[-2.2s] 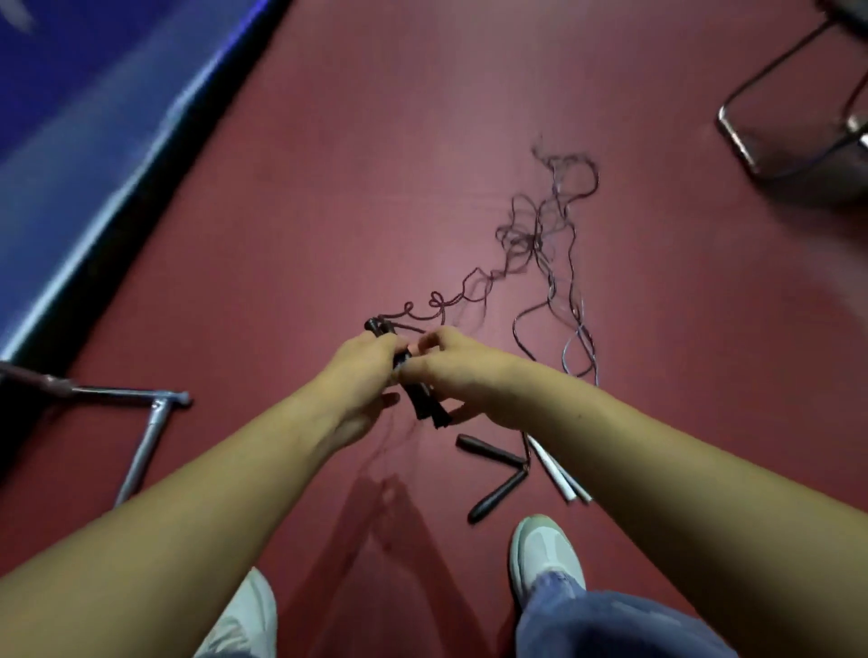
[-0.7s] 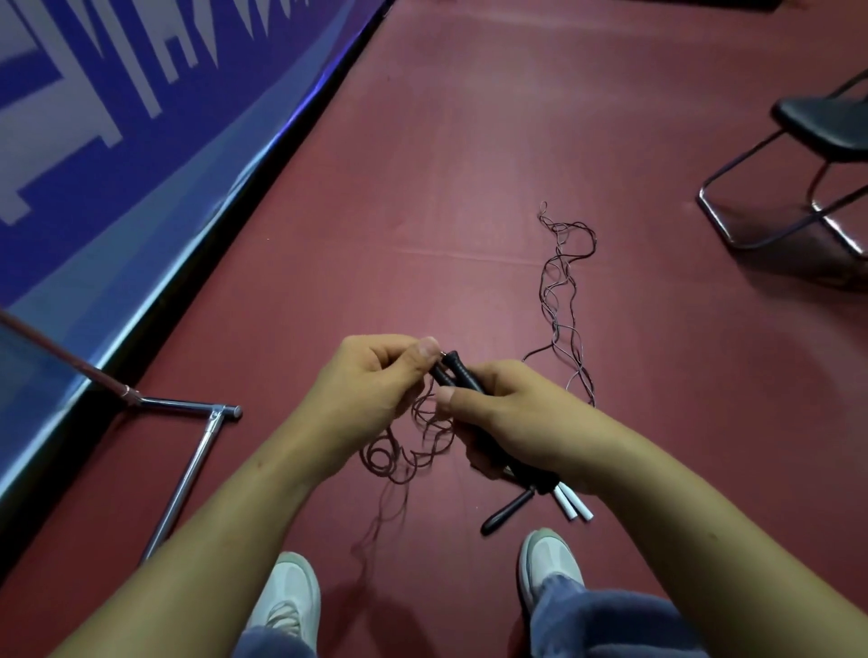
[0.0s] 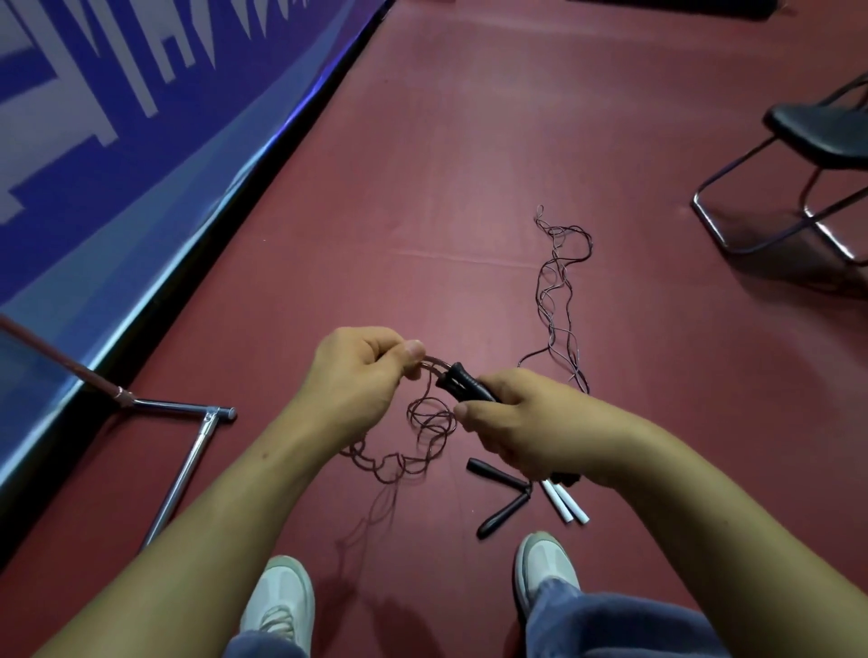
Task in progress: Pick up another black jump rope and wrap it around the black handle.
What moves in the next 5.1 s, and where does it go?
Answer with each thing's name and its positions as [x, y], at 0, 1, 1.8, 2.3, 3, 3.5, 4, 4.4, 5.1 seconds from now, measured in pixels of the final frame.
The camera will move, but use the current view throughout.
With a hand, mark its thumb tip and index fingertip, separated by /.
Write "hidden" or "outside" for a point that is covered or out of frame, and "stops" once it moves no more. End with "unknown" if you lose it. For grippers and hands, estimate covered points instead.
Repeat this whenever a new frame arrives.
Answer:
black-handled jump rope with dark brown cord: [491, 407] [535, 359] [508, 349] [467, 377] [459, 419] [546, 383] [577, 348] [571, 343] [542, 365]
left hand: [418, 341]/[415, 378] [481, 375]/[493, 415] [473, 352]/[498, 390] [449, 334]/[429, 388] [446, 361]/[441, 431] [420, 400]/[429, 417] [483, 452]/[472, 383] [506, 414]/[519, 458] [487, 442]/[450, 452]
right hand: [457, 406]/[482, 425] [523, 304]/[516, 338] [513, 305]/[477, 316] [501, 346]/[531, 278] [467, 445]/[475, 431] [506, 368]/[507, 400] [544, 306]/[548, 316] [547, 294]/[547, 300] [522, 356]/[512, 352]

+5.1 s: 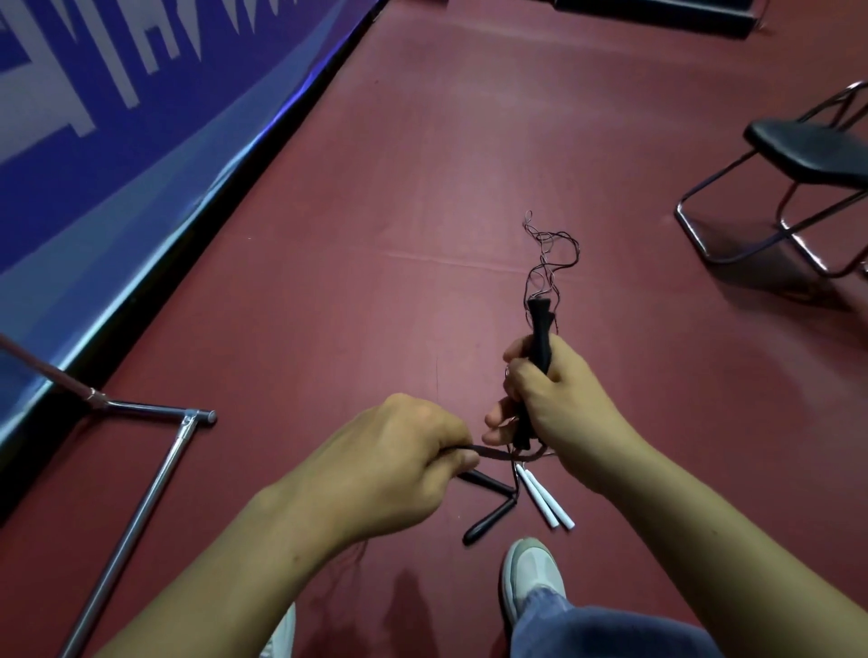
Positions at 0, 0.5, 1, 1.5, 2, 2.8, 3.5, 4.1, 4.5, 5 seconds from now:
black-handled jump rope with dark brown cord: [534, 373] [488, 421] [467, 437] [453, 461] [466, 442] [456, 512] [427, 518] [467, 419] [471, 400] [467, 393]
left hand: [478, 452]/[440, 462] [446, 446]/[430, 467] [413, 410]/[387, 421] [389, 418]/[378, 431] [407, 388]/[384, 434] [401, 497]/[408, 504] [422, 471]/[426, 478] [451, 407]/[458, 433] [454, 406]/[463, 432] [459, 415]/[459, 434]
right hand: [513, 364]/[503, 359] [455, 421]/[434, 417] [429, 406]/[431, 464] [424, 478]/[461, 483] [455, 442]/[479, 446] [431, 531]/[464, 534] [437, 520]/[448, 521] [469, 431]/[475, 432] [470, 404]/[480, 412] [464, 405]/[483, 407]

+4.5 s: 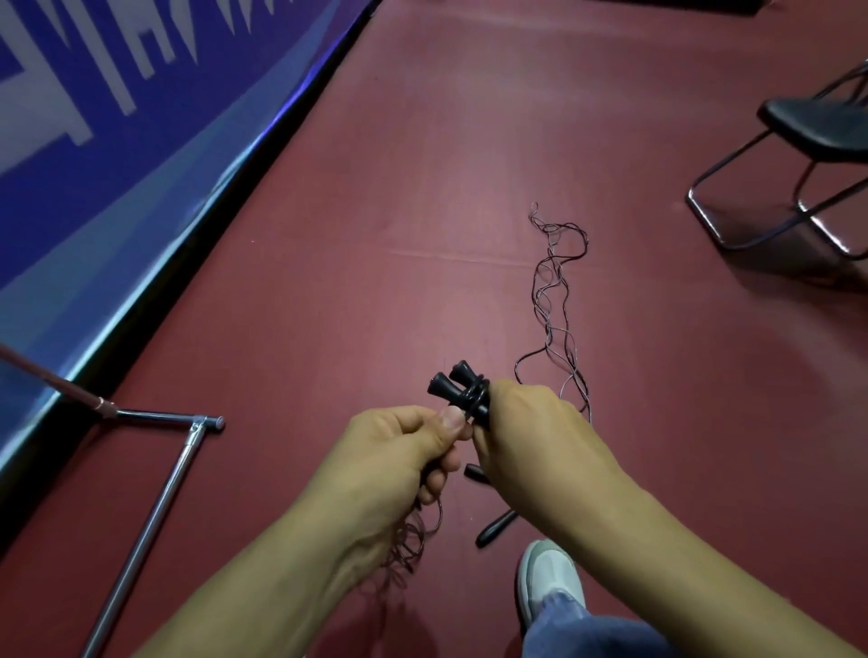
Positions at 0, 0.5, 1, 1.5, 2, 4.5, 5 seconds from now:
black-handled jump rope with dark brown cord: [479, 404] [475, 398] [472, 378] [479, 382] [480, 399] [464, 417] [448, 389]
left hand: [461, 412]/[471, 440] [466, 422]/[467, 443] [456, 383]/[445, 375] [456, 353]/[448, 282] [442, 356]/[462, 298] [431, 377]/[442, 313] [424, 368]/[429, 314]
right hand: [478, 409]/[489, 417] [472, 410]/[492, 412] [456, 390]/[488, 426] [485, 314]/[467, 415] [480, 314]/[459, 413] [475, 322]/[432, 395] [442, 357]/[448, 410]

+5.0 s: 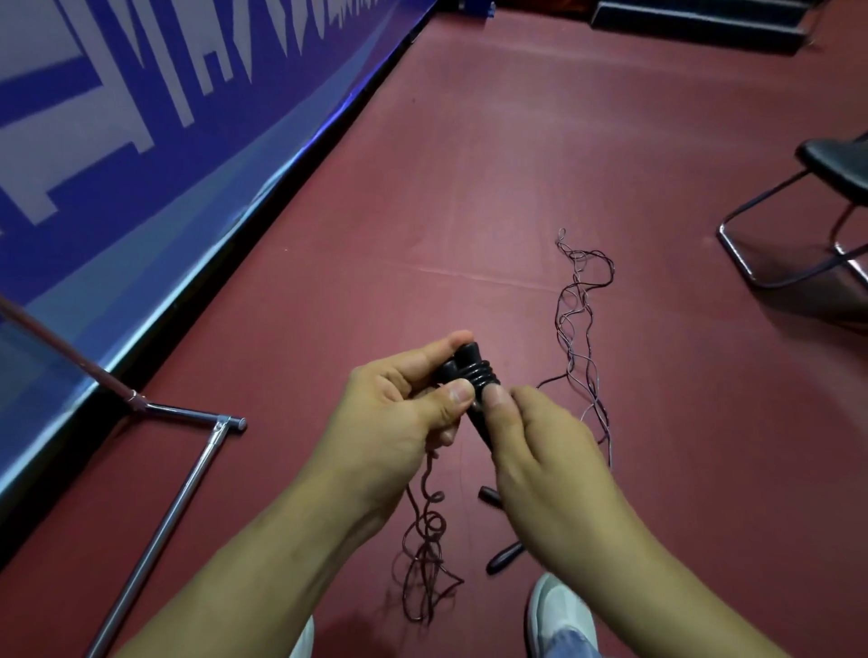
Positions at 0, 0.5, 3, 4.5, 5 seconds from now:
black-handled jump rope with dark brown cord: [488, 414] [516, 424] [509, 424] [487, 423] [503, 405]
left hand: [465, 391]/[473, 338] [486, 400]/[482, 306] [487, 397]/[498, 325] [460, 401]/[472, 325] [483, 394]/[478, 307]
right hand: [487, 383]/[486, 435] [515, 345]/[511, 445] [522, 369]/[484, 489] [491, 360]/[445, 454] [520, 344]/[475, 439]

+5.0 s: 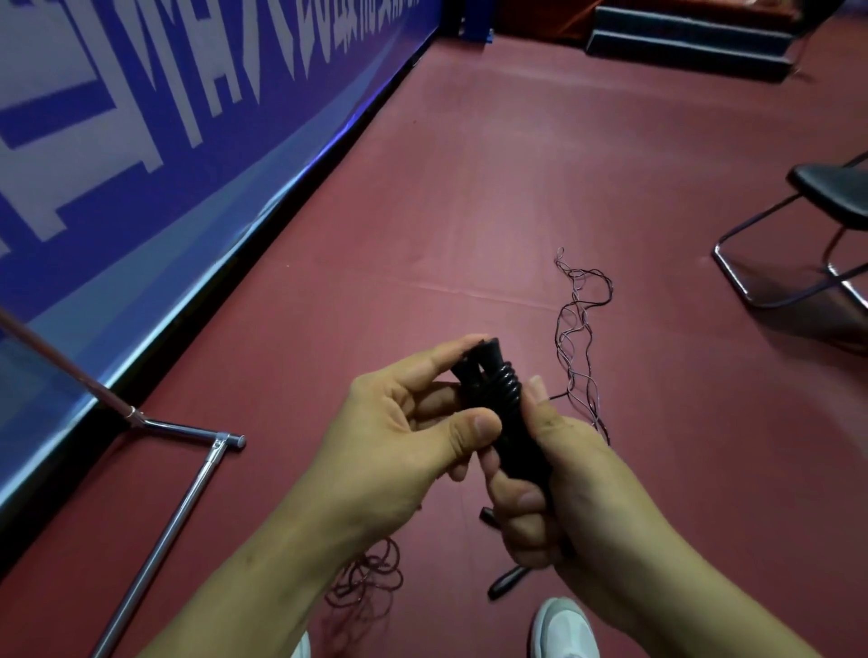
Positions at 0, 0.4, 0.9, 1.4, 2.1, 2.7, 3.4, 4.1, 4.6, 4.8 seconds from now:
black-handled jump rope with dark brown cord: [515, 434] [524, 432] [492, 428] [512, 445] [504, 443] [513, 425] [514, 416] [504, 423] [508, 430] [499, 440]
left hand: [495, 422]/[490, 336] [511, 425]/[498, 322] [481, 417]/[463, 335] [499, 422]/[481, 342] [496, 424]/[481, 340] [512, 411]/[485, 333] [499, 421]/[515, 359] [499, 416]/[503, 403] [500, 430]/[515, 364] [494, 432]/[488, 378]
right hand: [532, 374]/[488, 468] [516, 364]/[506, 463] [495, 390]/[475, 457] [523, 377]/[466, 486] [517, 376]/[463, 482] [530, 369]/[495, 461] [522, 361]/[465, 445] [504, 372]/[456, 452] [511, 367]/[515, 482] [495, 378]/[452, 490]

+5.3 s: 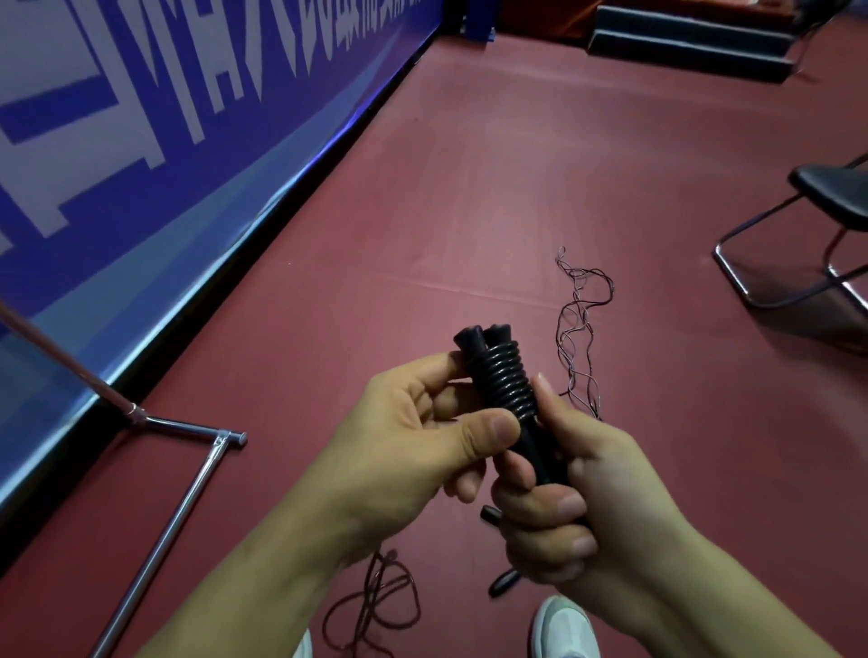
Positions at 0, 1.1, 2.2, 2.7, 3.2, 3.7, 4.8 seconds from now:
black-handled jump rope with dark brown cord: [522, 421] [501, 429] [490, 513] [478, 499] [530, 414] [558, 405] [495, 495]
left hand: [526, 422]/[521, 378] [490, 432]/[502, 396] [493, 508]/[483, 478] [486, 494]/[482, 484] [474, 428]/[476, 472] [511, 441]/[492, 437] [486, 479]/[442, 485]
right hand: [532, 371]/[526, 476] [517, 376]/[464, 478] [524, 545]/[447, 442] unknown

